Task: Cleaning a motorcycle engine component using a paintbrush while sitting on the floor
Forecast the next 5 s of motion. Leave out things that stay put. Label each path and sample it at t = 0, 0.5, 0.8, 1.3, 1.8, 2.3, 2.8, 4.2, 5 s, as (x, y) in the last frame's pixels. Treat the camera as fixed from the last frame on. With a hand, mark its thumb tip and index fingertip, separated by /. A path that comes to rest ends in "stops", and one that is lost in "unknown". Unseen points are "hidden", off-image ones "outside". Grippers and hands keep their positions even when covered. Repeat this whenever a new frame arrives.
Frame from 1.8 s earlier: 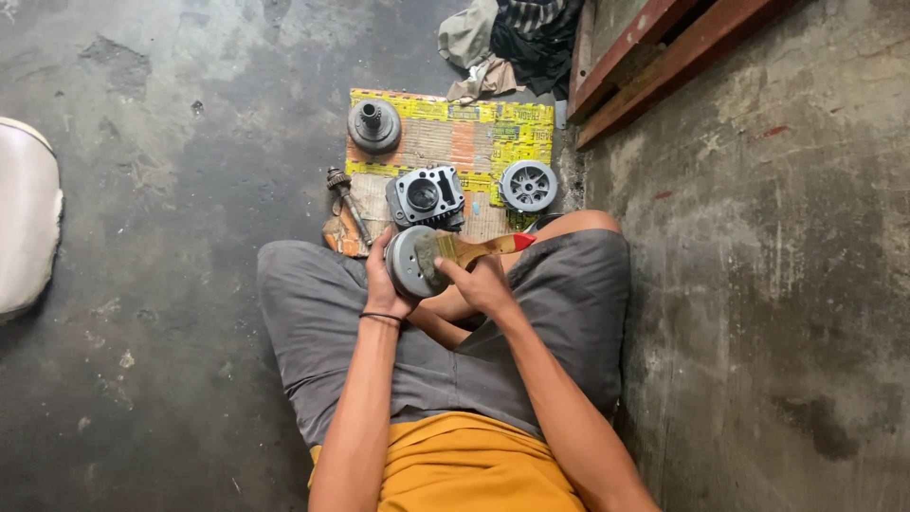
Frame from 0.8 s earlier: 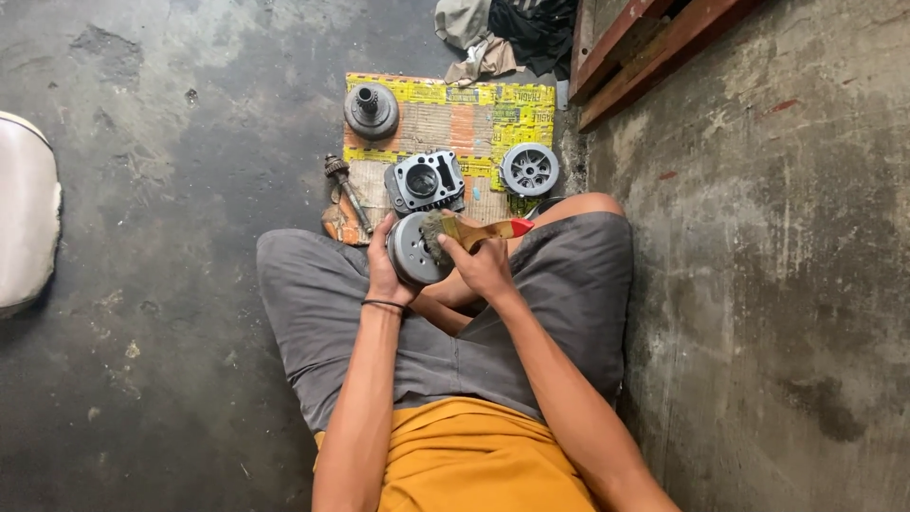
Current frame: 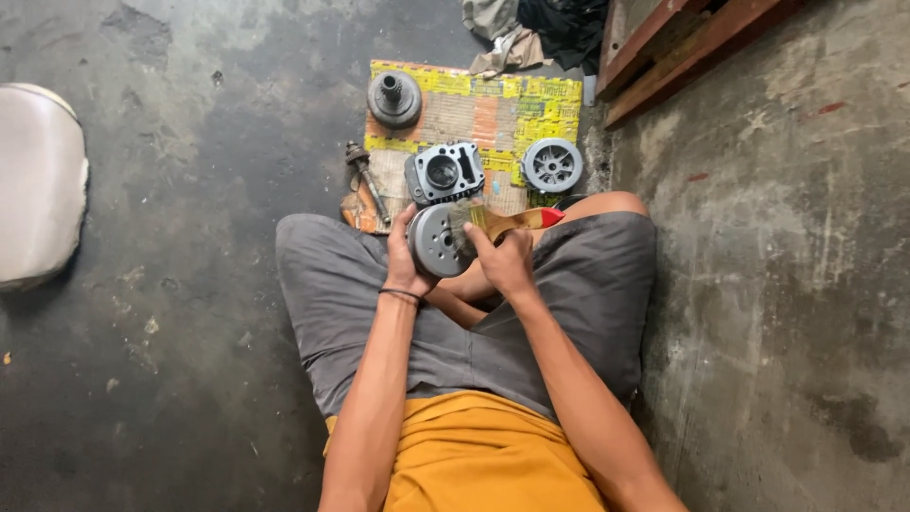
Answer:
wooden paintbrush with red tip: (503, 223) (520, 210) (499, 224) (500, 227) (494, 227) (496, 227) (513, 212) (512, 220) (523, 220)
right hand: (457, 225)/(477, 210) (478, 216)/(495, 209) (436, 228)/(453, 215) (438, 229)/(454, 218) (439, 232)/(452, 212) (442, 233)/(457, 221) (477, 225)/(488, 227) (479, 239)/(491, 233) (479, 226)/(492, 227)

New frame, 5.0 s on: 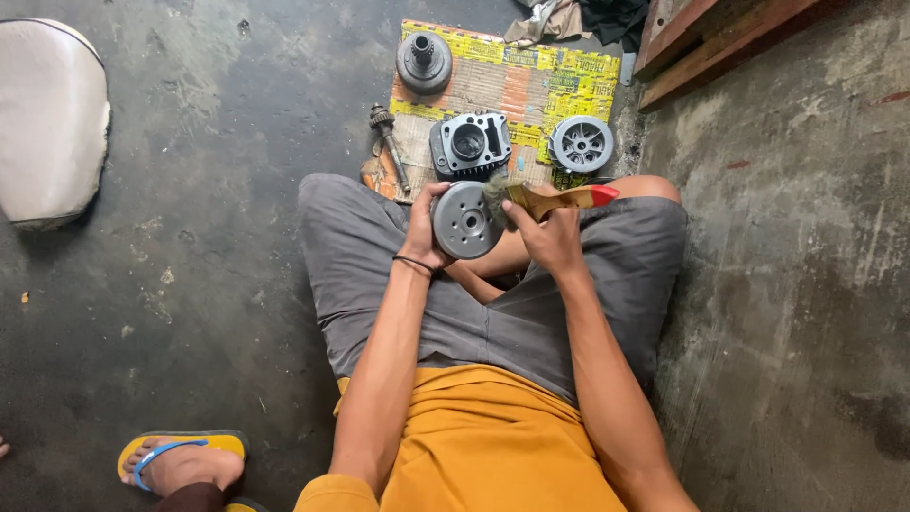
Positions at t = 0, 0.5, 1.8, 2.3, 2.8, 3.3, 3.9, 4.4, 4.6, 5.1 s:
round metal clutch hub with holes: (468, 220) (468, 223) (457, 217) (457, 214) (447, 203) (453, 204) (451, 207) (453, 212) (456, 215) (460, 221)
wooden paintbrush with red tip: (547, 202) (544, 203) (536, 200) (535, 201) (515, 212) (476, 227) (505, 216) (503, 219) (509, 220) (524, 204)
left hand: (441, 180)/(458, 189) (444, 183)/(459, 193) (432, 177)/(450, 189) (427, 171)/(449, 182) (412, 175)/(438, 176) (418, 180)/(436, 183) (427, 174)/(449, 181) (436, 179)/(455, 191) (444, 183)/(461, 198) (455, 182)/(463, 197)
right hand: (501, 206)/(514, 208) (497, 204)/(509, 206) (488, 210)/(503, 210) (492, 206)/(505, 200) (475, 235)/(487, 234) (435, 243)/(449, 239) (459, 219)/(473, 223) (471, 223)/(473, 209) (470, 231)/(473, 215) (464, 223)/(479, 206)

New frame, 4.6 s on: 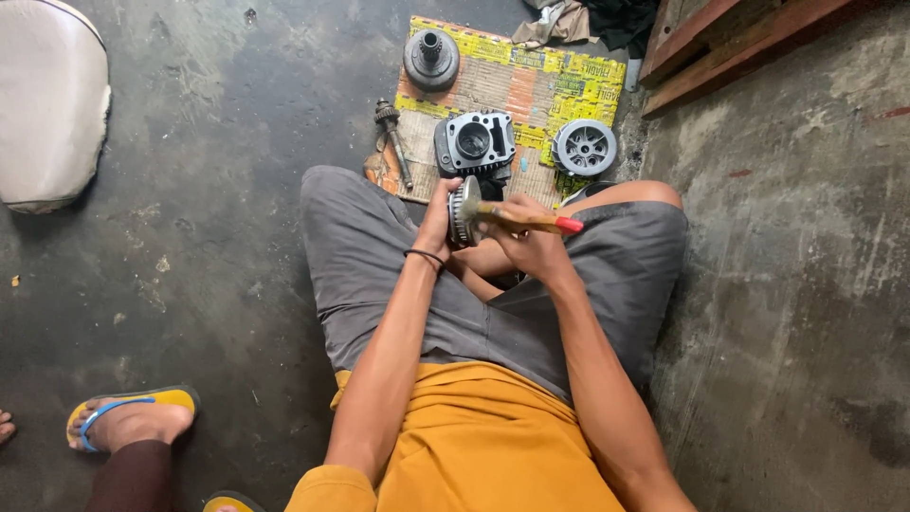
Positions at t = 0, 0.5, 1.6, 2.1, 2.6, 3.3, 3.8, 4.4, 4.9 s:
round metal clutch hub with holes: (465, 210) (470, 217) (475, 221) (477, 223) (479, 224) (484, 226) (481, 225) (477, 221) (464, 208)
wooden paintbrush with red tip: (520, 218) (537, 202) (510, 190) (525, 180) (540, 174) (557, 166) (553, 168) (567, 164) (569, 170)
left hand: (455, 178)/(471, 194) (467, 178)/(474, 193) (481, 181)/(480, 205) (476, 187)/(477, 198) (482, 187)/(481, 202) (480, 190)/(484, 206) (481, 193)/(486, 193) (481, 200)/(489, 190) (428, 170)/(469, 165)
right hand: (480, 227)/(484, 211) (475, 219)/(491, 203) (484, 215)/(495, 210) (499, 209)/(503, 193) (500, 197)/(510, 191) (522, 189)/(534, 188) (515, 192)/(526, 183) (522, 192)/(535, 191) (523, 191)/(536, 191)

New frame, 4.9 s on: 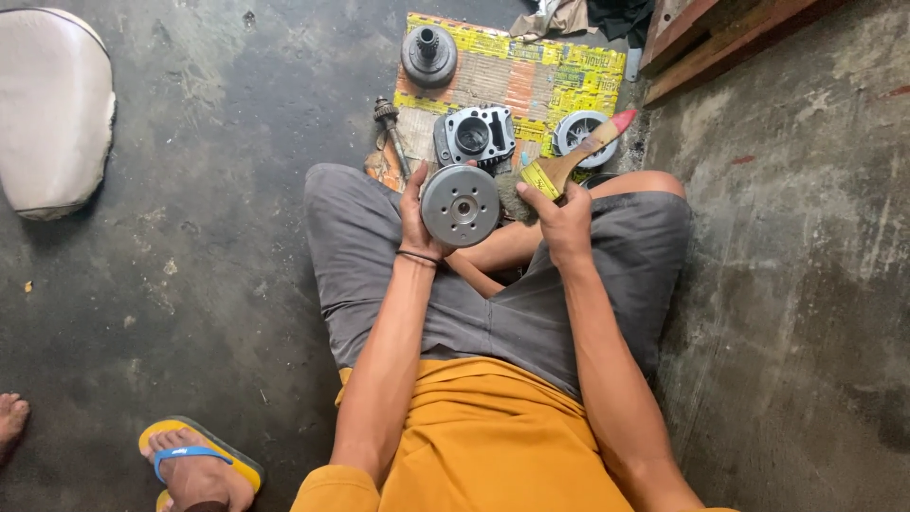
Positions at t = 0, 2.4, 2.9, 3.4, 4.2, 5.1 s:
round metal clutch hub with holes: (461, 205) (512, 202) (512, 196) (510, 206) (464, 212) (446, 206)
wooden paintbrush with red tip: (564, 164) (554, 207) (554, 205) (551, 208) (523, 209) (541, 203)
left hand: (424, 167)/(465, 161) (638, 296)/(651, 268) unknown
right hand: (519, 186)/(532, 186) (557, 190)/(528, 181) (554, 188)/(524, 179) (559, 196)/(539, 196) (492, 211)/(492, 199) (494, 214)/(506, 202)

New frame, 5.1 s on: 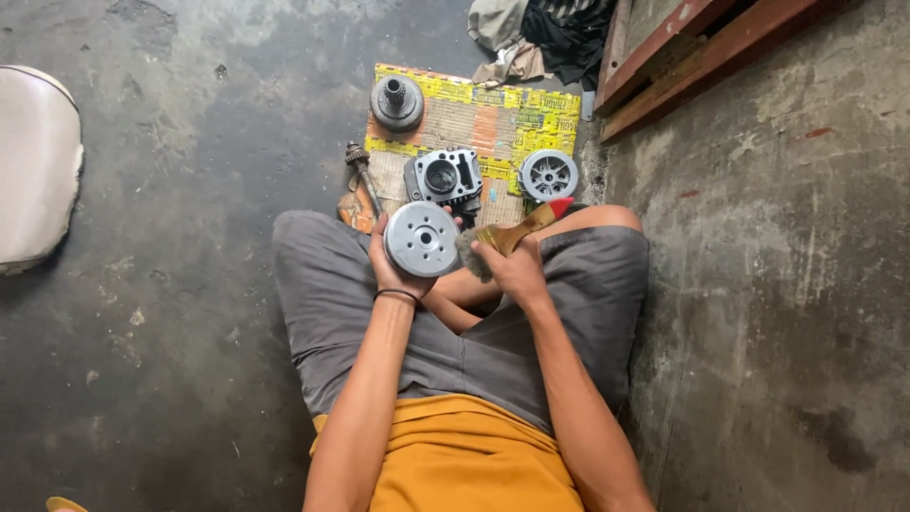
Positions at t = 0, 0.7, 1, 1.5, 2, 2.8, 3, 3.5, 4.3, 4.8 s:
round metal clutch hub with holes: (422, 239) (438, 240) (436, 242) (435, 243) (441, 238) (445, 242) (445, 245) (441, 244) (444, 238) (450, 238)
wooden paintbrush with red tip: (513, 235) (519, 231) (519, 230) (509, 235) (504, 236) (502, 236) (504, 249) (487, 250) (497, 244) (502, 243)
left hand: (382, 212)/(428, 199) (401, 210)/(441, 200) (400, 213)/(432, 205) (399, 213)/(434, 204) (405, 212)/(431, 212) (410, 219)/(432, 216) (419, 215)/(442, 205) (415, 209)/(441, 209) (422, 211)/(441, 215) (427, 213)/(446, 218)
right hand: (469, 247)/(481, 234) (471, 237)/(479, 222) (472, 236)/(485, 229) (468, 244)/(481, 238) (459, 246)/(473, 245) (462, 242)/(468, 227) (468, 259)/(463, 241) (462, 253)/(455, 239) (459, 249)/(460, 231) (465, 246)/(467, 229)

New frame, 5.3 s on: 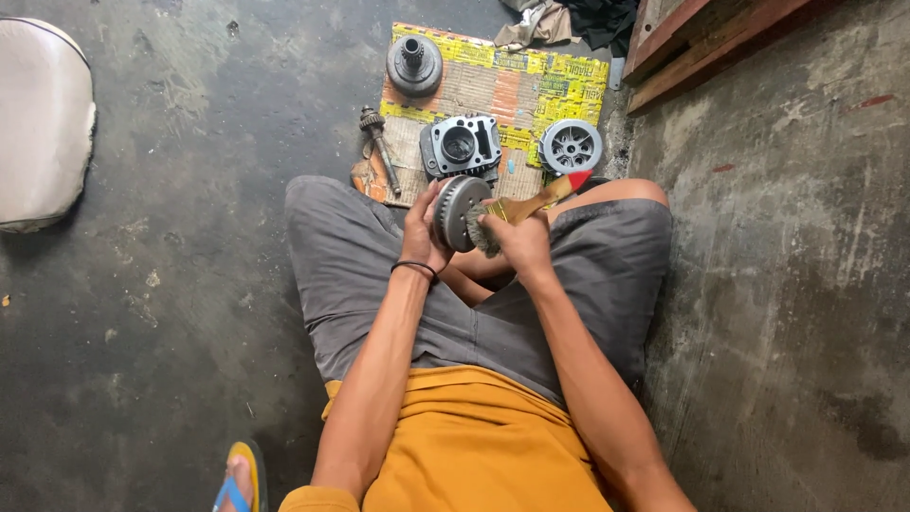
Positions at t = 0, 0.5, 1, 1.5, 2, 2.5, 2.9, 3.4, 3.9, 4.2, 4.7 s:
round metal clutch hub with holes: (461, 213) (462, 214) (456, 214) (457, 212) (457, 210) (457, 215) (441, 214) (450, 214) (442, 209) (446, 210) (440, 204)
wooden paintbrush with red tip: (525, 208) (528, 208) (520, 211) (491, 237) (510, 218) (525, 218) (505, 238) (513, 238) (512, 238) (507, 242) (509, 227)
left hand: (431, 187)/(452, 176) (430, 180)/(455, 171) (417, 184)/(452, 174) (424, 185)/(450, 173) (427, 184)/(451, 172) (435, 176)/(461, 184) (422, 181)/(446, 194) (441, 181)/(446, 175) (424, 177)/(443, 180) (430, 177)/(452, 194) (411, 169)/(436, 184)
right hand: (479, 222)/(485, 205) (477, 217)/(486, 202) (471, 225)/(474, 211) (474, 223)/(461, 204) (470, 211)/(474, 191) (476, 206)/(475, 185) (472, 230)/(458, 211) (477, 226)/(463, 214) (478, 231)/(463, 220) (474, 226)/(461, 207) (483, 225)/(468, 206)

